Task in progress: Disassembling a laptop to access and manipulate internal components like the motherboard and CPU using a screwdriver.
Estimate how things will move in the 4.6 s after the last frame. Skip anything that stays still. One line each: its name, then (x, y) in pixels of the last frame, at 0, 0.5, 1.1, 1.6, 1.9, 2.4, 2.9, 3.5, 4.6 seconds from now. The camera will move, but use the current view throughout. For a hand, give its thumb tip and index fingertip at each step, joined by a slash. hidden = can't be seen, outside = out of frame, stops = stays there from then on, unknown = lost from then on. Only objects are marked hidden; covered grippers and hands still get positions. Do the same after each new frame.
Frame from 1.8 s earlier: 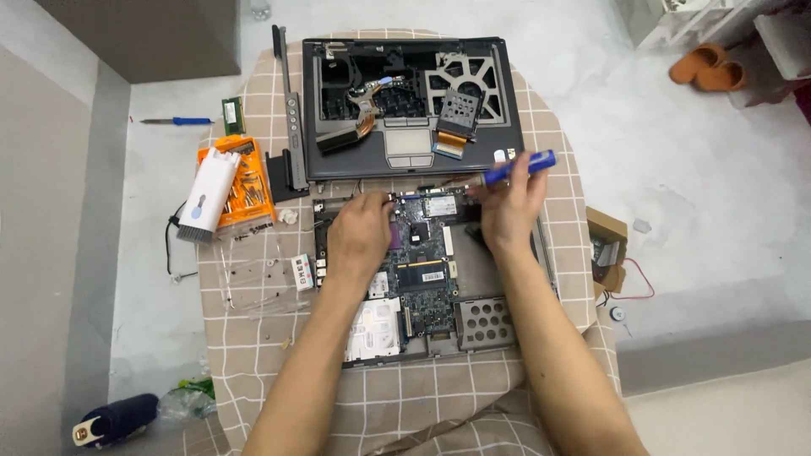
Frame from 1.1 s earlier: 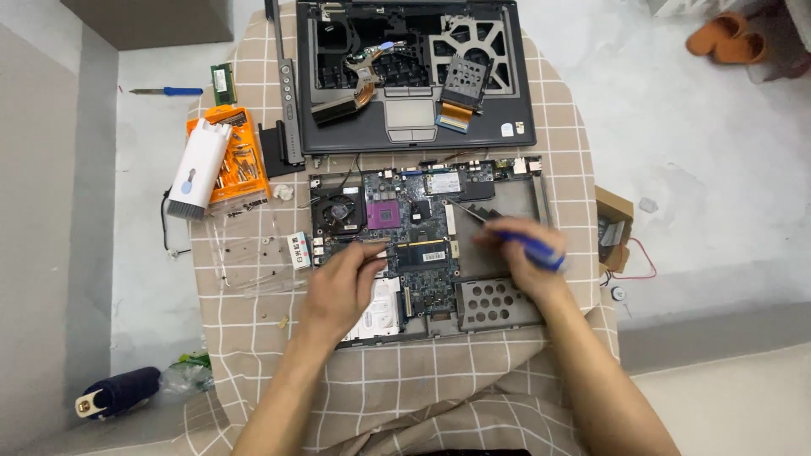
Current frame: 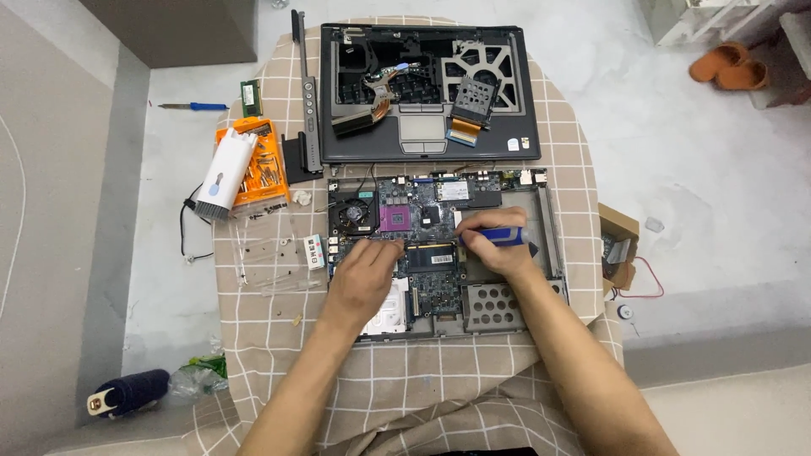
blue-handled screwdriver: (488, 234) (491, 228) (493, 229) (496, 223) (503, 223) (495, 224) (479, 203) (457, 182) (441, 195)
left hand: (400, 248)/(401, 253) (402, 246)/(403, 252) (399, 244)/(400, 247) (403, 240)/(410, 236) (397, 238)/(407, 231) (393, 241)/(412, 235) (396, 246)/(409, 242) (395, 249)/(405, 246) (395, 259)/(404, 260)
right hand: (460, 231)/(456, 237) (465, 225)/(460, 232) (466, 224)/(462, 230) (471, 219)/(464, 225) (478, 216)/(471, 223) (469, 220)/(462, 227) (452, 209)/(451, 215) (434, 198)/(439, 209) (496, 164)/(433, 207)

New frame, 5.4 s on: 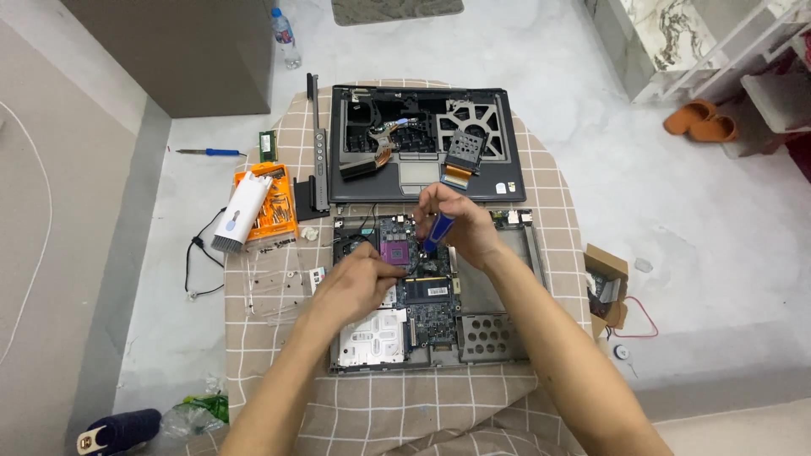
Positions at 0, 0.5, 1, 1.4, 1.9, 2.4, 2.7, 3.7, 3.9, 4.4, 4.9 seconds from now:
blue-handled screwdriver: (436, 234) (434, 235) (433, 236) (432, 234) (431, 236) (431, 238) (432, 238) (434, 238) (462, 236) (497, 252) (476, 264)
thin silver metal strip: hidden (390, 272) (385, 267) (380, 262) (382, 254) (384, 249) (383, 244) (402, 227) hidden hidden hidden
left hand: (390, 284)/(399, 279) (375, 289)/(358, 208) (367, 276)/(345, 186) (365, 276)/(351, 186) (371, 257)/(354, 192) (367, 244)/(348, 224) (366, 238)/(356, 222) (386, 217)/(385, 216) (385, 216)/(390, 212) (384, 253)/(397, 245) (389, 266)/(397, 265)
right hand: (441, 206)/(422, 203) (441, 211)/(417, 211) (436, 214)/(414, 216) (431, 211)/(414, 215) (432, 215)/(420, 235) (431, 216)/(420, 238) (431, 216)/(418, 236) (427, 249)/(432, 230) (456, 241)/(468, 222) (494, 250)/(516, 237) (470, 262)/(494, 254)

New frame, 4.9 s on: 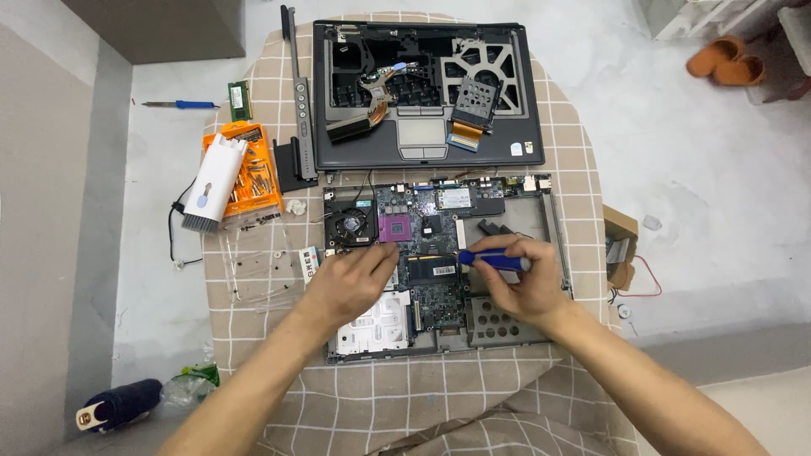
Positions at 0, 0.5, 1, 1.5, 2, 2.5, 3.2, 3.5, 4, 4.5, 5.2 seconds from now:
blue-handled screwdriver: (485, 258) (484, 253) (485, 254) (478, 246) (468, 240) stops
thin silver metal strip: hidden hidden hidden hidden hidden hidden (389, 264) (388, 263) (386, 258) (383, 257) (381, 248)
left hand: (384, 255)/(393, 252) (390, 257)/(392, 259) (390, 256)/(397, 255) (388, 261)/(395, 259) (387, 265)/(394, 263) (382, 277)/(388, 271) (365, 269)/(368, 264) (366, 264)/(366, 261) (369, 262)/(358, 241) (364, 261)/(333, 186) (356, 249)/(330, 187)
right hand: (478, 255)/(507, 248) (481, 248)/(508, 241) (481, 249)/(508, 240) (472, 243)/(498, 232) (462, 237)/(477, 224) (458, 238)/(470, 224) (458, 236)/(475, 221) stops

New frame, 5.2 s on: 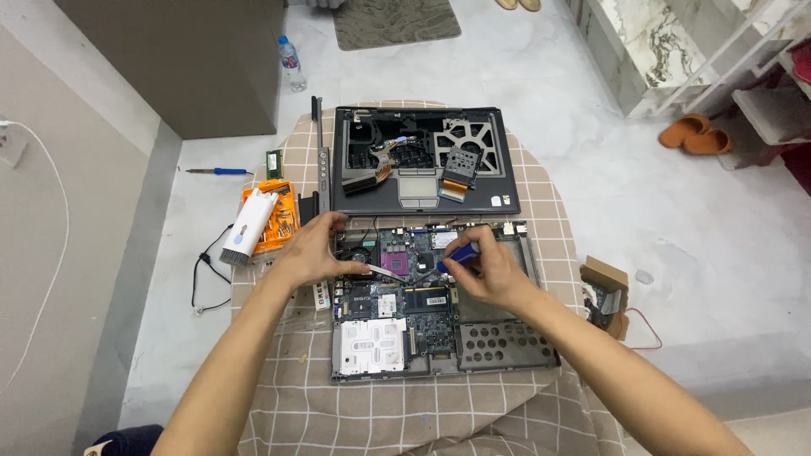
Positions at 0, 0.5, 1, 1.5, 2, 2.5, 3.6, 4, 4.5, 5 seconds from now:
thin silver metal strip: (384, 271) (385, 270) (385, 268) (385, 270) (383, 273) (384, 277) (387, 284) (388, 287) (387, 280) (384, 274)
left hand: (363, 270)/(343, 221) (365, 267)/(346, 220) (364, 262)/(360, 242) (366, 266)/(369, 259) (362, 272)/(364, 264) (361, 279)/(363, 271) (365, 291)/(367, 282) (366, 297)/(368, 288) (371, 285)/(374, 274) (356, 268)/(366, 263)

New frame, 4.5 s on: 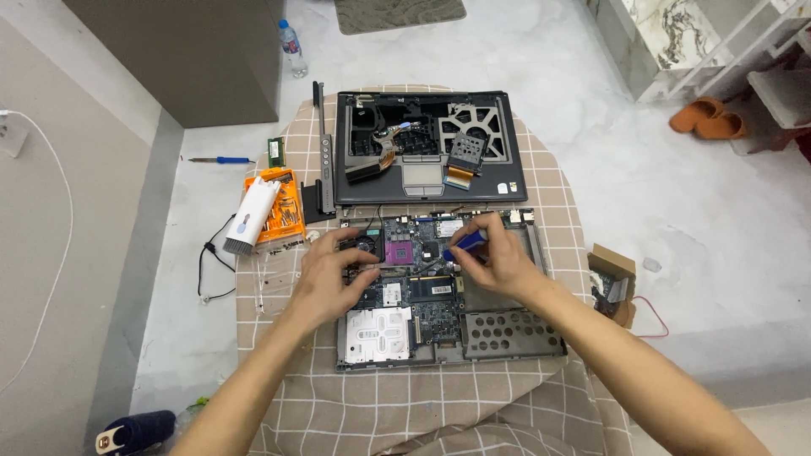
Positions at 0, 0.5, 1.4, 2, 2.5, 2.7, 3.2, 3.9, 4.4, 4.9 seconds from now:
blue-handled screwdriver: (461, 246) (461, 245) (459, 248) (469, 262) (472, 259) (460, 263) (459, 254) (468, 255) (470, 249) (475, 252)
left hand: (375, 272)/(377, 262) (360, 256)/(369, 250) (385, 270)/(397, 268) (398, 280)/(401, 281) (398, 269)/(392, 278) (399, 272)/(392, 280) (410, 275)/(406, 283) (412, 279)/(408, 284) (403, 279)/(411, 275) (401, 273)/(409, 278)
right hand: (458, 246)/(471, 230) (457, 245)/(470, 230) (455, 248)/(467, 234) (465, 259)/(483, 248) (470, 255)/(489, 243) (455, 261)/(471, 249) (456, 252)/(469, 238) (468, 261)/(473, 244) (466, 246)/(482, 234) (471, 246)/(493, 237)

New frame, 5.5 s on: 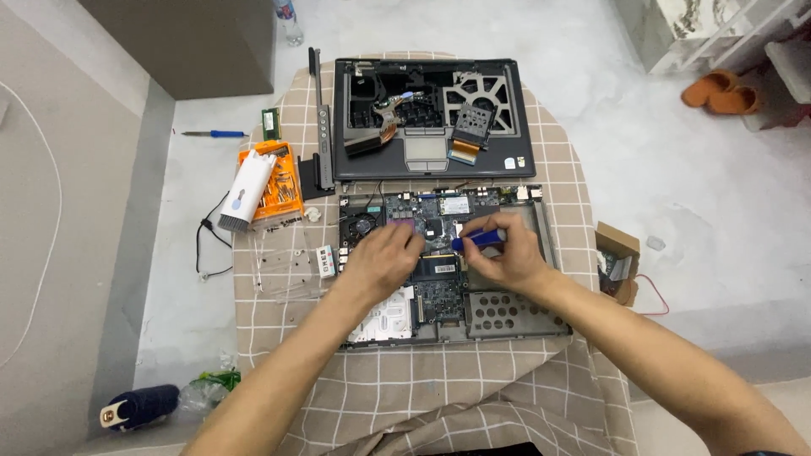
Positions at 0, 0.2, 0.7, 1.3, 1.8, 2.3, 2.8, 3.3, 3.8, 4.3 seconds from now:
blue-handled screwdriver: (473, 241) (486, 241) (469, 271) (448, 271) (450, 267) (482, 254) (531, 256) (540, 259) stops
left hand: (409, 243)/(413, 241) (389, 228)/(391, 218) (321, 336)/(333, 319) (330, 334)/(335, 331) (329, 332)/(334, 332) (338, 319)/(340, 323) (437, 287)/(448, 277) (444, 279)/(450, 275) (444, 272)/(452, 274) (447, 278)/(456, 278)
right hand: (467, 238)/(486, 228) (481, 236)/(501, 226) (460, 270)/(486, 262) (442, 267)/(466, 257) (444, 264)/(468, 252) (477, 248)/(503, 238) (527, 251)/(554, 239) (534, 254)/(561, 248) stops

